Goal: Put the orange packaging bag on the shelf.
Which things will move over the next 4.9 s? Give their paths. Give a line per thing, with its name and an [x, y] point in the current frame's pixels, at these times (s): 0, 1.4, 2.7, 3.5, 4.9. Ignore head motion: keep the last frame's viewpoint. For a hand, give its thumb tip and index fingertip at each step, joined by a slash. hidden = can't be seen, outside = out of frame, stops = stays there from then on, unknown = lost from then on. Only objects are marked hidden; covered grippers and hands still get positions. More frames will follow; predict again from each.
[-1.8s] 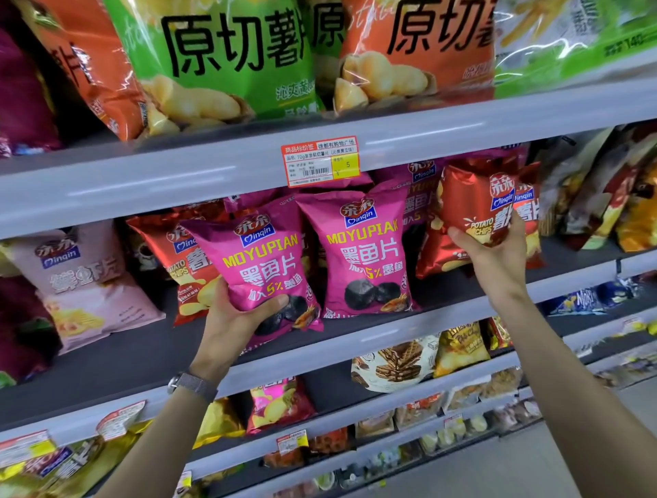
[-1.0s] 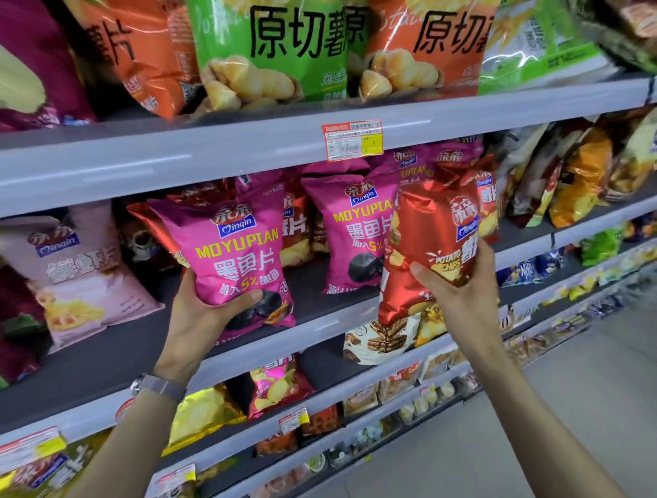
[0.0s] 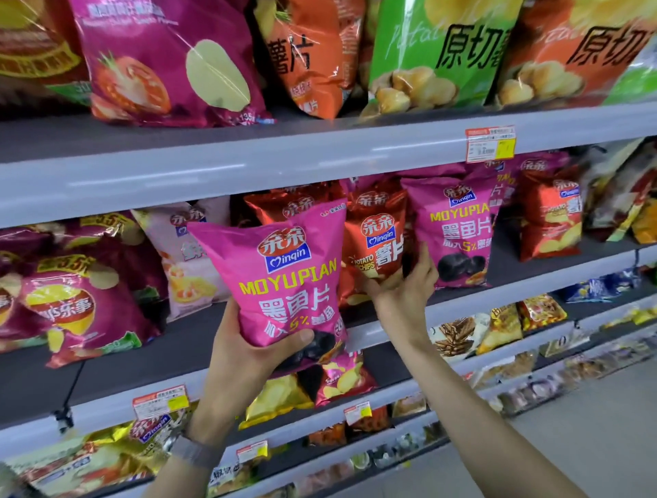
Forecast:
pink Moyupian snack bag: [285, 287] [532, 212] [518, 216] stops
red Qinqin potato chip bag: [374, 246] [355, 245] stops
pink Moyupian snack bag: [457, 231] [457, 231] [460, 228] [459, 230] [386, 279]
red Qinqin potato chip bag: [554, 216] [554, 216] [552, 206] [602, 204] [445, 230]
left hand: [309, 346]/[274, 299] [476, 274]/[442, 251] [501, 247]/[430, 225] [502, 247]/[448, 223] [432, 310]/[377, 283]
right hand: [356, 275]/[418, 244] [538, 233]/[535, 212] [544, 218]/[582, 198] [598, 215]/[634, 197] [428, 257]/[477, 230]

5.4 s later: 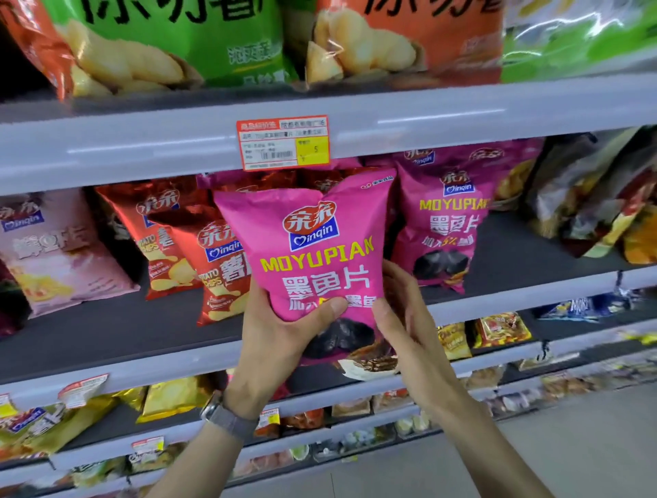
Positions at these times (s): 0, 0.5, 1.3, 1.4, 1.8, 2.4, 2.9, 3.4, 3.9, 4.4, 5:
pink Moyupian snack bag: [316, 267] [523, 232] [525, 209] [524, 211] stops
yellow-orange Oishi chip bag: [643, 234] [643, 234] [643, 234] [643, 234] [643, 234] [643, 234] [643, 234] [651, 204] outside outside outside
left hand: [343, 306]/[296, 263] [545, 266]/[477, 227] [523, 263]/[486, 227] [520, 263]/[484, 226] [517, 264]/[485, 230] [620, 283]/[586, 271] outside outside outside outside outside
right hand: [373, 302]/[375, 262] [542, 293]/[531, 252] [541, 234]/[529, 216] [537, 233]/[526, 216] [536, 235]/[523, 221] [655, 260]/[633, 246] outside outside outside outside outside

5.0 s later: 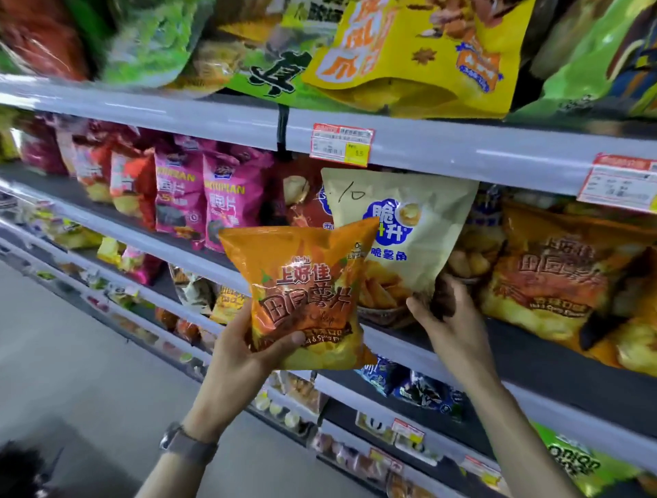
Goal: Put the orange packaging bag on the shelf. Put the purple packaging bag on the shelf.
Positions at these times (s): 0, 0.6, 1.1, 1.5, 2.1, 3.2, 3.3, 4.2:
yellow-orange Oishi chip bag: [303, 296] [548, 307] [542, 312] stops
cream potato wedge bag marked 10: [395, 244] [371, 249] stops
yellow-orange Oishi chip bag: [634, 329] [634, 329] [634, 329] [634, 329] [634, 329] outside outside outside
left hand: [301, 338]/[290, 304] [519, 342]/[500, 298] [516, 356]/[491, 302] [496, 402]/[496, 355] outside outside outside outside
right hand: [409, 298]/[430, 274] [531, 358]/[554, 324] [544, 363]/[570, 344] [593, 443]/[609, 420] outside outside outside outside

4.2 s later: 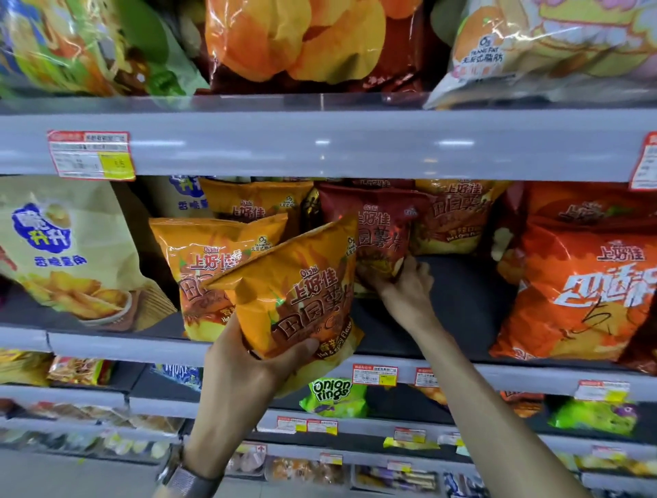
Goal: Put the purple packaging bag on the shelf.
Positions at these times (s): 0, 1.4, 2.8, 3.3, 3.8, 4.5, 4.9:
yellow-orange Oishi chip bag: [298, 303] [477, 246] [501, 230] stops
bright orange bag with white lettering: [585, 295] [585, 295] [585, 295] [585, 295] [573, 289] [511, 289] [495, 315]
red-orange tomato chip bag: outside outside outside outside outside outside [615, 295]
left hand: [319, 351]/[284, 317] [454, 289]/[428, 242] [431, 462]/[432, 426] [596, 444]/[575, 408] [626, 344]/[548, 296] [561, 327]/[499, 293] [538, 372]/[476, 325]
right hand: [363, 267]/[398, 249] [458, 321]/[472, 291] [509, 449]/[512, 424] outside outside outside [605, 342]/[624, 310]

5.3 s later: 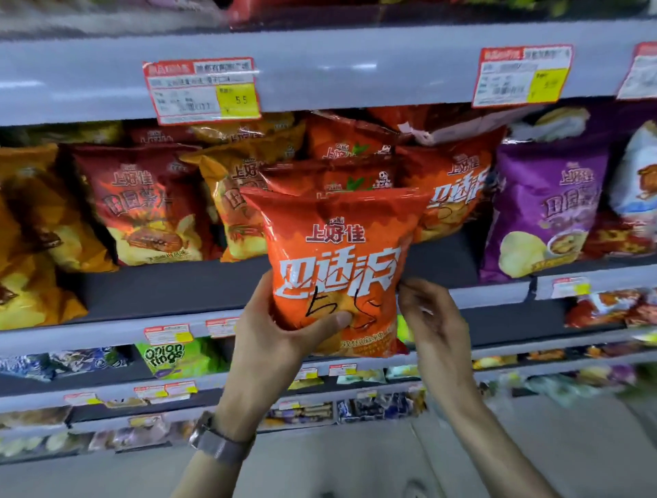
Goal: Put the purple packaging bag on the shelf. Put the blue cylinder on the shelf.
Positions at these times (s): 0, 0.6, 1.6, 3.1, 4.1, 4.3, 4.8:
bright orange bag with white lettering: [337, 269] [469, 201] [457, 223] stops
small purple Oishi chip bag: [544, 211] [544, 211] [544, 211] [543, 205] [591, 226] [566, 249] [497, 313]
white crab snack bag: [634, 190] [634, 190] [634, 190] [656, 194] [652, 196] [616, 200] [555, 203]
left hand: [346, 322]/[311, 274] [492, 236]/[442, 205] [446, 277]/[408, 245] [602, 230]/[523, 212] [626, 271]/[577, 219] [612, 295]/[555, 245] [560, 369]/[493, 318]
right hand: [407, 296]/[405, 283] [497, 263]/[508, 228] [482, 288]/[488, 248] outside [641, 240]/[653, 214] [610, 243]/[617, 216] [554, 242]/[560, 217]

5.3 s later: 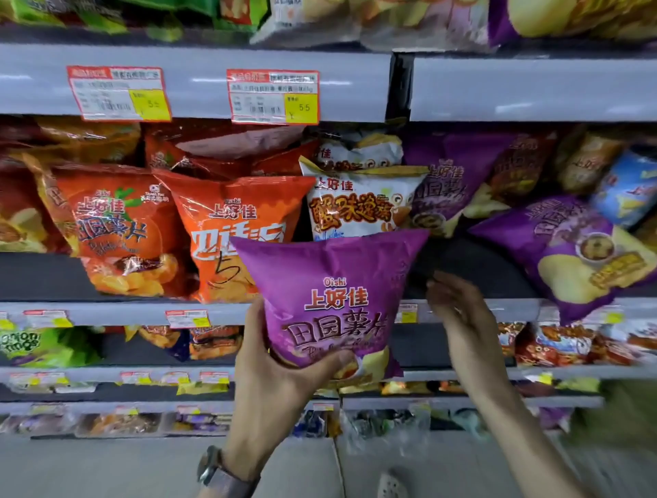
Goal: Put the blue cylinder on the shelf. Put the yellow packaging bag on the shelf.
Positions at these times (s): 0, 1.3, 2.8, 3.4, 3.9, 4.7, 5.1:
small purple Oishi chip bag: [331, 308] [479, 222] [484, 225] stops
large purple Oishi chip bag: [573, 252] [573, 252] [546, 250] [526, 257] [548, 251] outside outside
left hand: [349, 364]/[296, 304] [481, 260]/[446, 227] [544, 305]/[517, 273] [598, 274]/[579, 271] [640, 301]/[597, 260] outside outside
right hand: [427, 293]/[433, 275] [515, 253]/[505, 229] [608, 259]/[603, 233] [651, 244]/[617, 246] outside outside outside

